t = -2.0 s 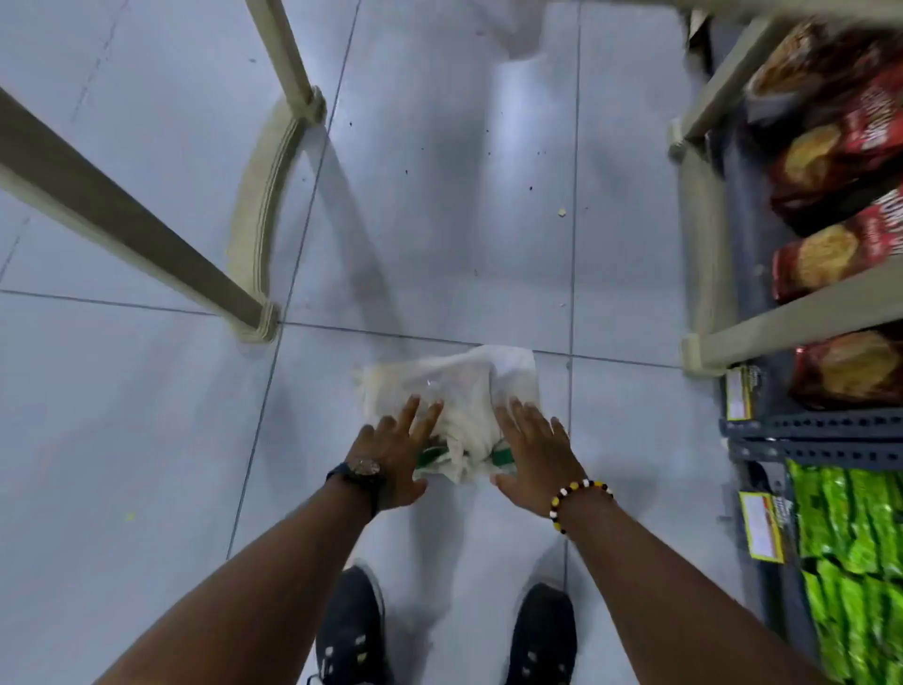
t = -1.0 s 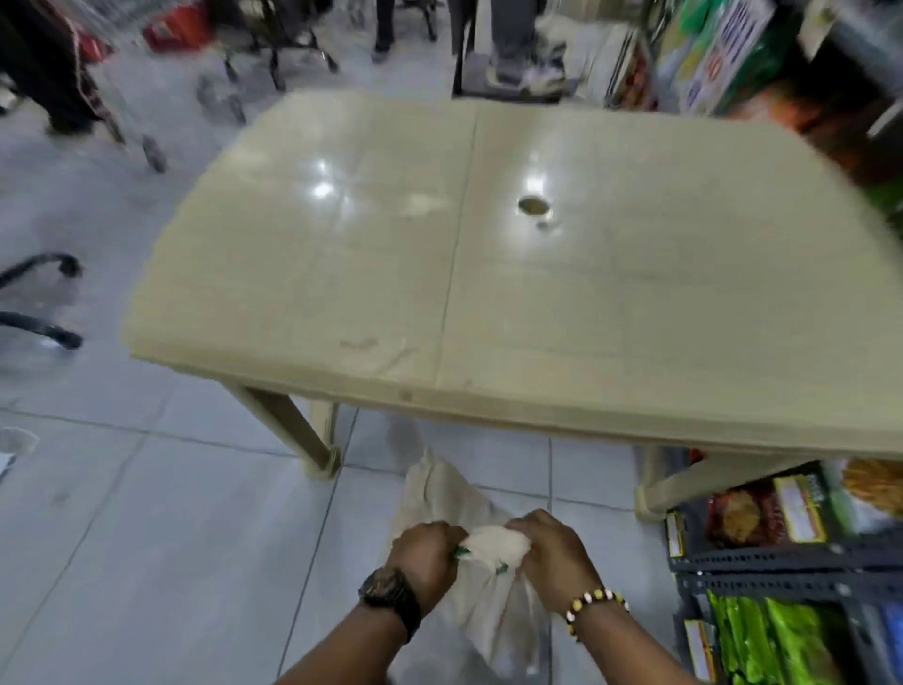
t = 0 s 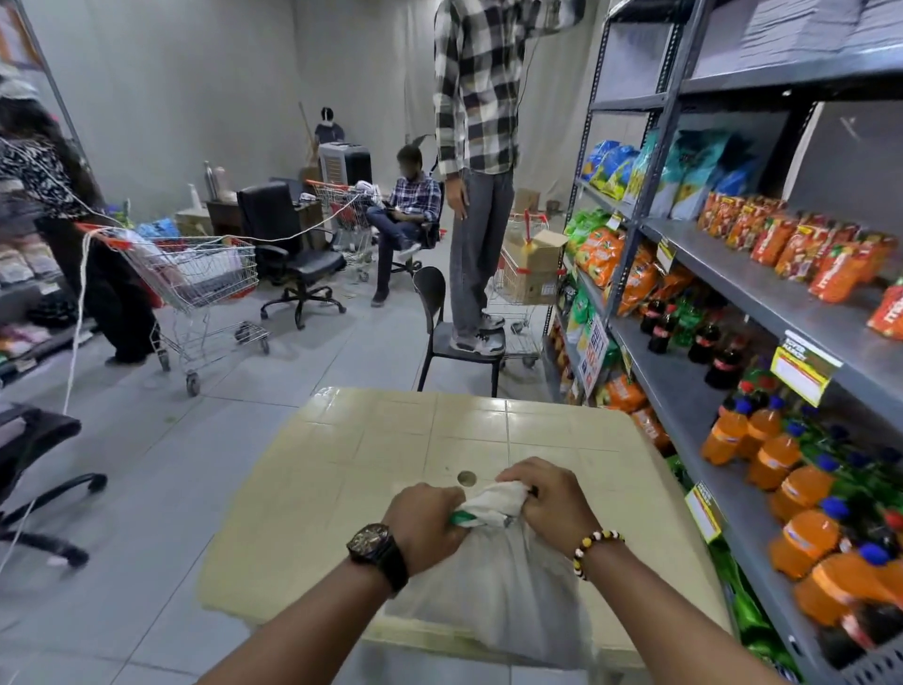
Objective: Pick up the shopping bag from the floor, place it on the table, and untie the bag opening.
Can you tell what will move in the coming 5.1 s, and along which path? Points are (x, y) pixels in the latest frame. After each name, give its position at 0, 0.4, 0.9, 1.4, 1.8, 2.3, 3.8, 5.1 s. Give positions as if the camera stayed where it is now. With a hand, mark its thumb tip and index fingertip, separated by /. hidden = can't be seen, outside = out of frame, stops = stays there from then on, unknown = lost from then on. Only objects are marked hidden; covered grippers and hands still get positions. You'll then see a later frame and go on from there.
white cloth bag with green handles: (494, 572) (464, 504) (457, 508) (467, 518) (467, 514) (470, 503) (462, 496) (458, 504)
left hand: (472, 518)/(454, 513) (456, 476)/(445, 482) (448, 487)/(450, 460) (441, 516)/(416, 478) (439, 505)/(418, 475) (461, 505)/(474, 488) (443, 465)/(447, 459) (451, 465)/(459, 469)
right hand: (529, 503)/(499, 486) (493, 468)/(477, 459) (486, 486)/(500, 454) (477, 568)/(527, 525) (486, 550)/(526, 514) (501, 520)/(508, 513) (505, 498)/(494, 494) (461, 497)/(459, 495)

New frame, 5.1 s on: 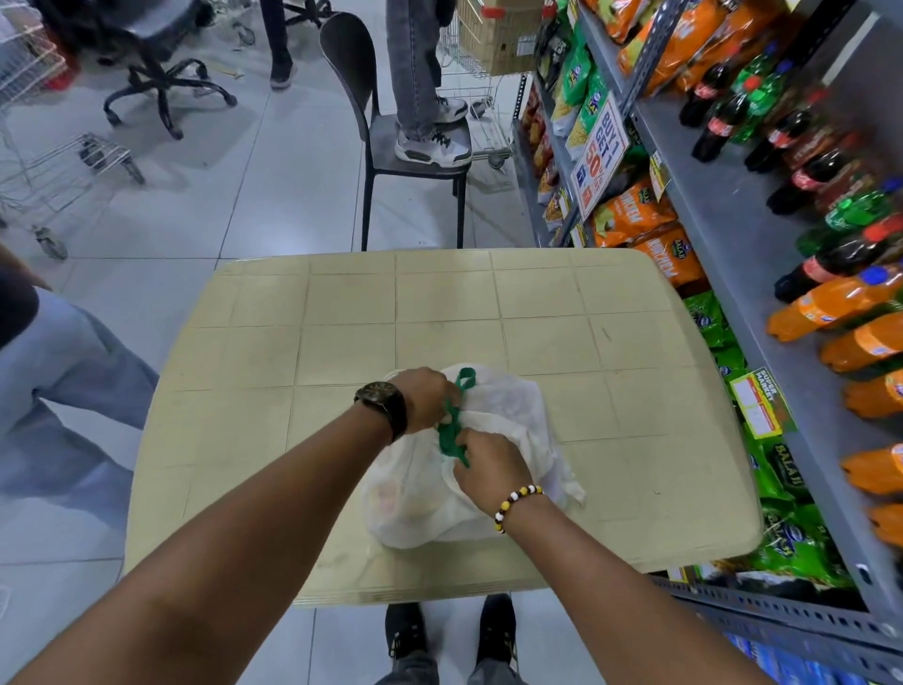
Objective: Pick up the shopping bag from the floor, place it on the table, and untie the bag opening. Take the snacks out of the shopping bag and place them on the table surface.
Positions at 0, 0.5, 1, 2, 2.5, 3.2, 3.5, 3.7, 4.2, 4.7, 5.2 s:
white cloth bag with green handles: (459, 466) (454, 454) (450, 456) (455, 456) (475, 457) (467, 456) (473, 457) (474, 456) (454, 457) stops
slim purple biscuit pack: hidden hidden hidden (481, 439) (481, 439) (481, 439) (481, 439) (481, 439) (472, 445) (467, 447) (309, 390)
left hand: (440, 407)/(450, 405) (415, 383)/(397, 359) (378, 423)/(399, 427) (432, 508)/(443, 464) (416, 559)/(439, 525) (395, 475)/(382, 415) (411, 496)/(389, 426) (397, 512)/(372, 466) (353, 529)/(318, 492) (327, 541)/(302, 496) (289, 534)/(271, 497)
right hand: (462, 460)/(458, 452) (502, 447)/(484, 442) (506, 436)/(491, 440) (545, 441)/(533, 431) (586, 421)/(572, 369) (572, 429)/(551, 382) (571, 447)/(560, 413) (574, 428)/(566, 400) (506, 452)/(497, 412) (505, 463)/(503, 426) (343, 395)/(337, 365)

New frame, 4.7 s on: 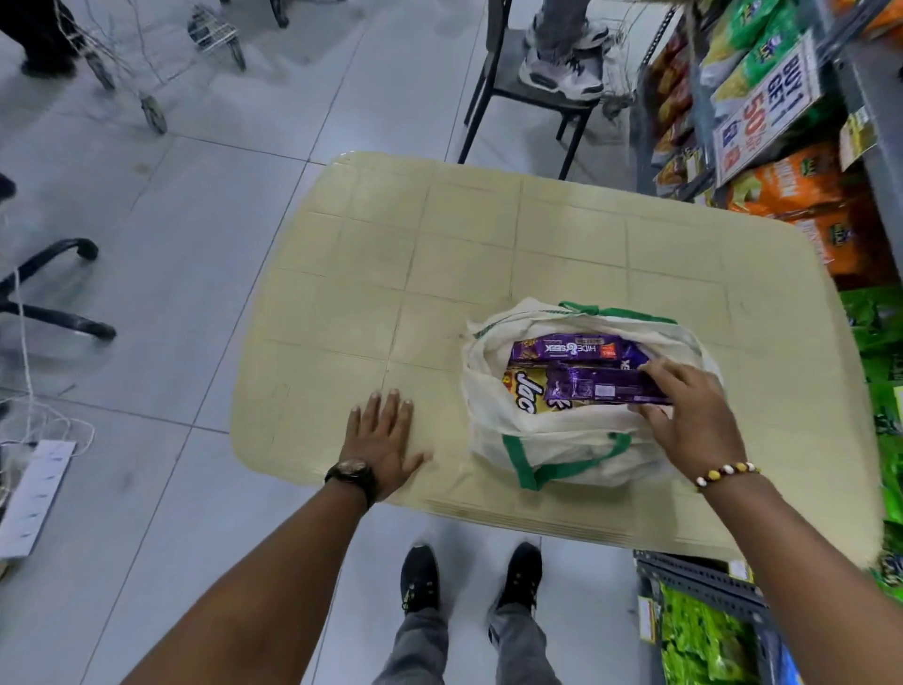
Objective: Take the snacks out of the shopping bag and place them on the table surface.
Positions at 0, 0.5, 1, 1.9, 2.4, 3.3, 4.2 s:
slim purple biscuit pack: (604, 386) (451, 288) (391, 327) (400, 326) stops
slim purple biscuit pack: (567, 349) (567, 349) (567, 349) (552, 350) (591, 344) (597, 261) (608, 273)
left hand: (427, 447)/(404, 399) (389, 432)/(370, 393) (388, 434)/(369, 390) (451, 443)/(434, 405) (453, 425)/(431, 390) (463, 392)/(447, 366) (482, 350)/(489, 326)
right hand: (642, 411)/(649, 372) (486, 300)/(484, 268) (421, 323)/(417, 314) (577, 368)/(571, 333) (614, 364)/(612, 328) (600, 285)/(618, 276) (602, 368)/(600, 346)

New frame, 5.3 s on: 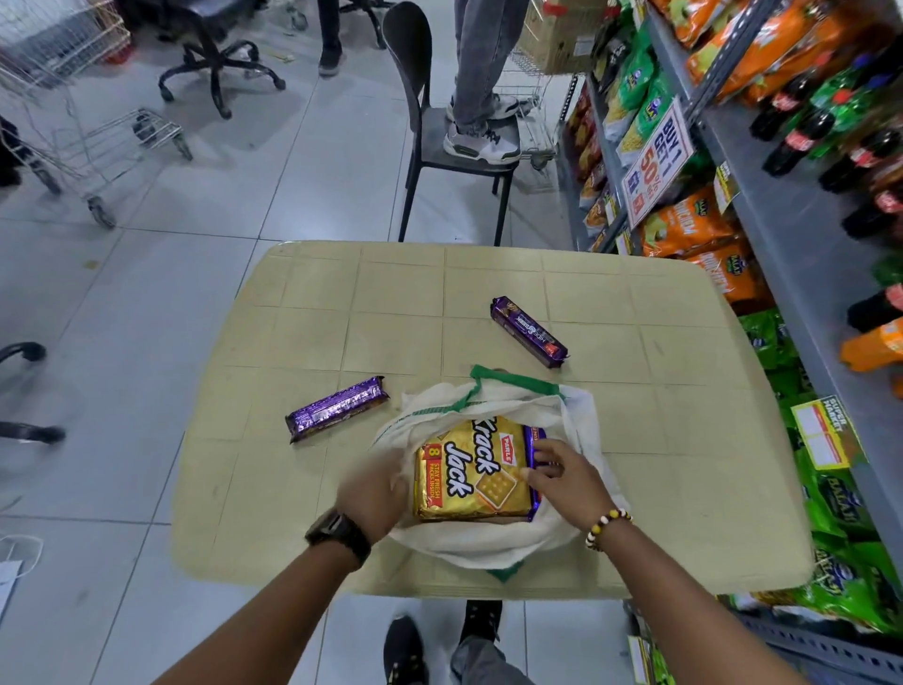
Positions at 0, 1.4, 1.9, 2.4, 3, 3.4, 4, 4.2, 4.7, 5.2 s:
white cloth bag with green handles: (494, 473) (482, 468) (482, 468) (482, 468) (482, 468) (512, 473) (540, 474) (537, 474) (535, 475) (527, 471)
gold Krack Jack biscuit pack: (474, 469) (472, 520) (388, 356) (335, 330) (338, 337) stops
blue Hide & Seek biscuit pack: (536, 452) (536, 452) (536, 452) (536, 452) (536, 452) (536, 452) (536, 452) (536, 452) (536, 452) (568, 486)
left hand: (404, 474)/(402, 450) (435, 541)/(418, 505) (362, 378)/(342, 357) (316, 344)/(304, 335) (408, 408)/(397, 389) (527, 567)/(529, 529) (544, 517)/(541, 514) (532, 502)/(507, 464) (518, 469)/(498, 427) (558, 492)/(541, 475)
right hand: (524, 474)/(530, 451) (509, 554)/(531, 538) (421, 366)/(435, 353) (366, 332)/(367, 323) (477, 381)/(473, 358) (597, 503)/(593, 476) (663, 484)/(647, 463) (645, 476)/(640, 477) (638, 512)/(626, 502) (603, 487)/(596, 477)

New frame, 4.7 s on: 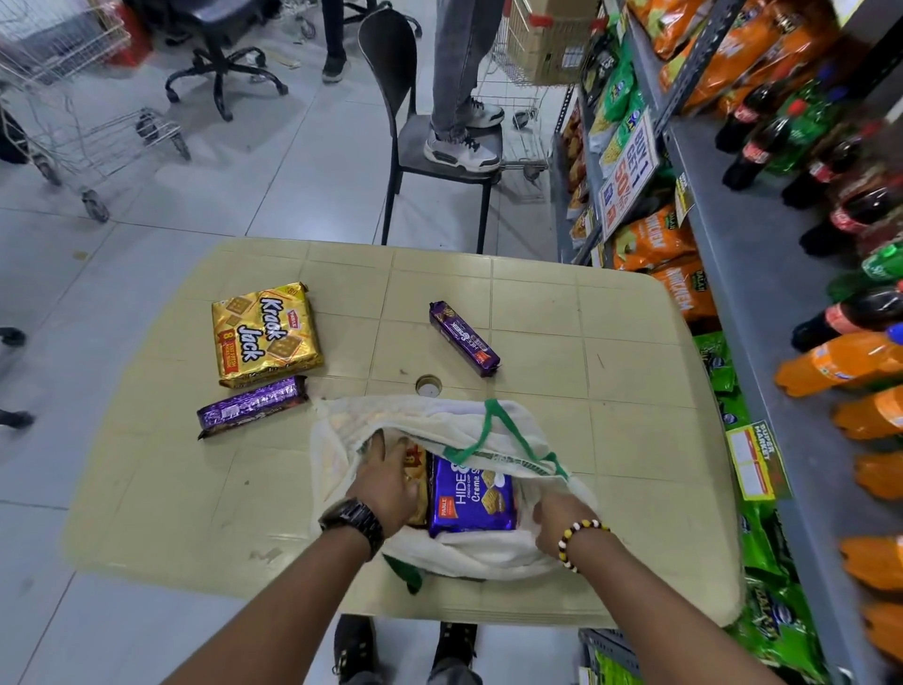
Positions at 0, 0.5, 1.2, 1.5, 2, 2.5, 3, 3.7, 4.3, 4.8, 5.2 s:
white cloth bag with green handles: (451, 487) (444, 483) (444, 483) (444, 483) (444, 483) (444, 483) (444, 483) (422, 494) (440, 502) (447, 505) (417, 500)
blue Hide & Seek biscuit pack: (473, 496) (471, 500) (448, 507) (389, 541) (234, 569) (184, 507) (193, 498) (177, 499) stops
left hand: (416, 479)/(404, 434) (453, 505)/(443, 487) (411, 524)/(409, 516) (321, 577)/(325, 564) (129, 604)/(142, 588) (91, 560)/(85, 540) (175, 552)/(165, 537) (408, 513)/(421, 494) (455, 523)/(470, 478) (445, 595)/(451, 565) (443, 522)/(445, 507)
right hand: (544, 533)/(538, 521) (505, 503)/(498, 492) (463, 522)/(468, 529) (371, 577)/(386, 580) (172, 615)/(216, 604) (151, 538)/(164, 524) (214, 514)/(207, 491) (485, 522)/(499, 478) (567, 554)/(564, 504) (539, 569)/(525, 565) (508, 520)/(503, 492)

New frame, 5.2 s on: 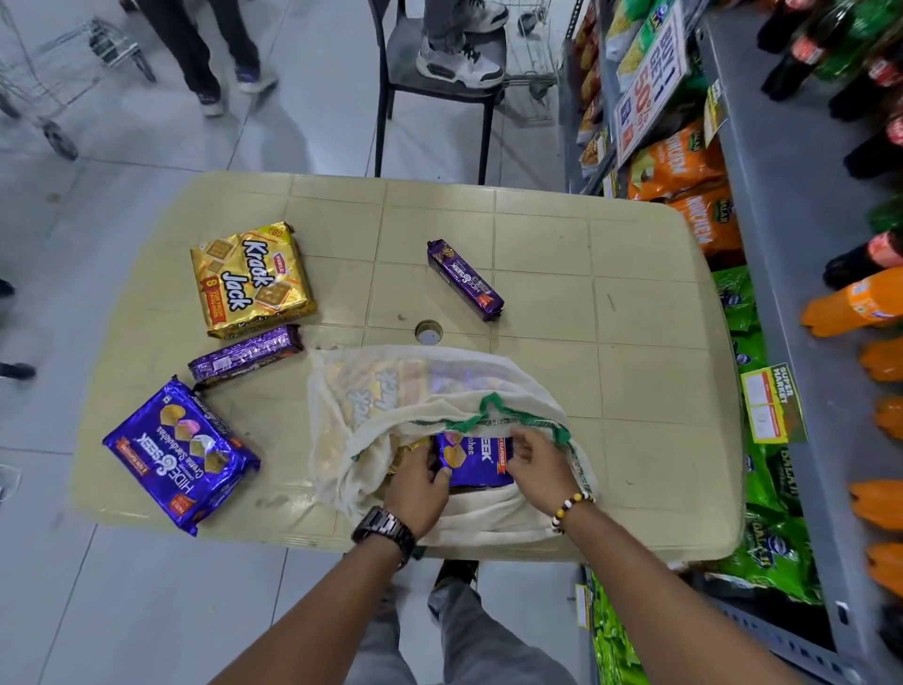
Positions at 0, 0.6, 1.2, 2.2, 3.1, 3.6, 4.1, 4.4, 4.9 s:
white cloth bag with green handles: (449, 445) (449, 445) (449, 445) (449, 445) (449, 445) (449, 445) (449, 445) (449, 445) (401, 447)
blue Hide & Seek biscuit pack: (473, 458) (472, 454) (404, 456) (251, 473) (339, 292) (324, 194) (334, 192) (347, 233) (342, 233)
left hand: (446, 470)/(448, 455) (459, 450)/(448, 436) (374, 457)/(369, 433) (194, 492)/(196, 453) (299, 269)/(304, 275) (292, 189)/(290, 179) (322, 214)/(315, 211) (352, 283)/(339, 269) (326, 381)/(322, 366)
right hand: (512, 466)/(507, 438) (486, 458)/(498, 446) (420, 479)/(427, 453) (264, 510)/(257, 485) (369, 261)/(363, 275) (370, 209)/(378, 165) (366, 201)/(365, 194) (387, 276)/(385, 257) (385, 404)/(419, 352)

